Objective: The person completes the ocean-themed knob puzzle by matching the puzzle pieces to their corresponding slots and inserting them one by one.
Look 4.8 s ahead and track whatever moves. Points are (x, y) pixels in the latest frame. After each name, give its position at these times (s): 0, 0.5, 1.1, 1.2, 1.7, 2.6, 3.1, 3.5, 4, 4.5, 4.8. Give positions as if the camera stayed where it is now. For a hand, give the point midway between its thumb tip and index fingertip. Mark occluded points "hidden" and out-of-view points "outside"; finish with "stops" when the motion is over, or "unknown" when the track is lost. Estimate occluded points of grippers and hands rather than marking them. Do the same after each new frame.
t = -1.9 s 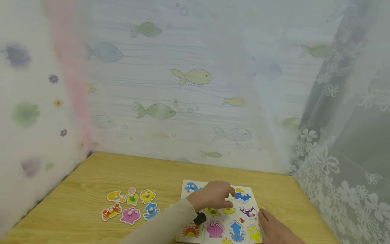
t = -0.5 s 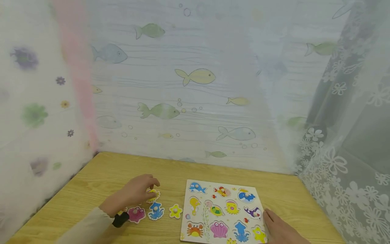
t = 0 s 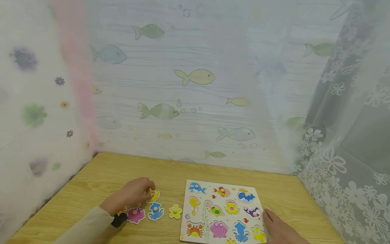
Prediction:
yellow octopus puzzle piece: (153, 196) (153, 196) (154, 196) (155, 195) (165, 193) (197, 194) (214, 201) (226, 205) (233, 209) stops
left hand: (152, 194) (152, 195) (153, 194) (154, 193) (165, 190) (196, 193) (213, 199) (224, 203) (231, 206) stops

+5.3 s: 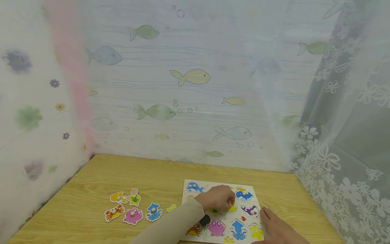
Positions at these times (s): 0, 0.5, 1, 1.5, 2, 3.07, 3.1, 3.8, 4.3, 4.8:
green and yellow turtle puzzle piece: (134, 197) (134, 197) (134, 197) (134, 197) (134, 197) (136, 200) (136, 200) (136, 200) (141, 198) (156, 197)
left hand: (229, 206) (232, 208) (224, 205) (203, 200) (174, 195) (138, 196) (137, 196) (136, 198) (141, 195) (156, 193)

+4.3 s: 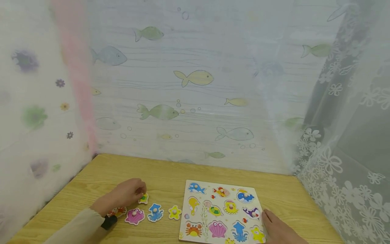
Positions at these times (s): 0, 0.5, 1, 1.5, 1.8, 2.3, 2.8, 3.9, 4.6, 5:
green and yellow turtle puzzle piece: (143, 198) (158, 197) (175, 198) (190, 201) (197, 203) (208, 207) (213, 209) stops
left hand: (143, 195) (157, 193) (174, 195) (188, 199) (195, 201) (207, 204) (210, 207) (213, 210) (206, 209) (187, 207)

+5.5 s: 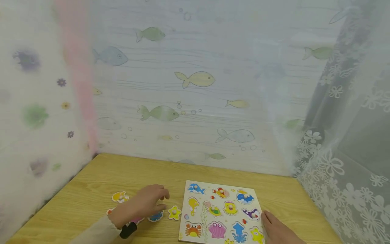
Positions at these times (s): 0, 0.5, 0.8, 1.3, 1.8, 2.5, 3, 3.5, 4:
orange-yellow seahorse puzzle piece: (121, 197) (121, 197) (121, 197) (122, 197) (123, 197) (128, 196) (145, 195) (163, 196) (179, 201)
left hand: (166, 204) (146, 199) (135, 198) (123, 197) (122, 198) (126, 196) (143, 193) (160, 193) (178, 197)

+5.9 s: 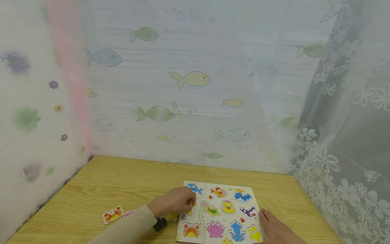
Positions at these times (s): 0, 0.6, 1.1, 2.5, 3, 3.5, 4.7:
orange-yellow seahorse puzzle piece: (190, 209) (190, 209) (189, 205) (190, 201) stops
yellow starfish puzzle piece: (172, 217) (172, 217) (172, 217) (173, 215) (173, 214) (189, 214) (236, 228)
left hand: (191, 206) (191, 205) (190, 202) (172, 213) (172, 212) (188, 211) (234, 224)

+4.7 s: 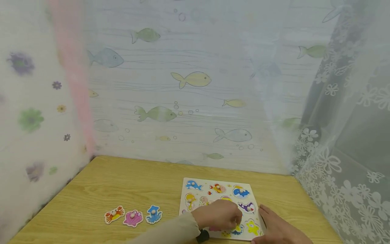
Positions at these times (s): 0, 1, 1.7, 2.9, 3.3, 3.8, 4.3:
yellow starfish puzzle piece: (236, 228) (250, 229) (251, 227) stops
left hand: (235, 224) (246, 227) (248, 229) (251, 228) (250, 227) (244, 225) (215, 218)

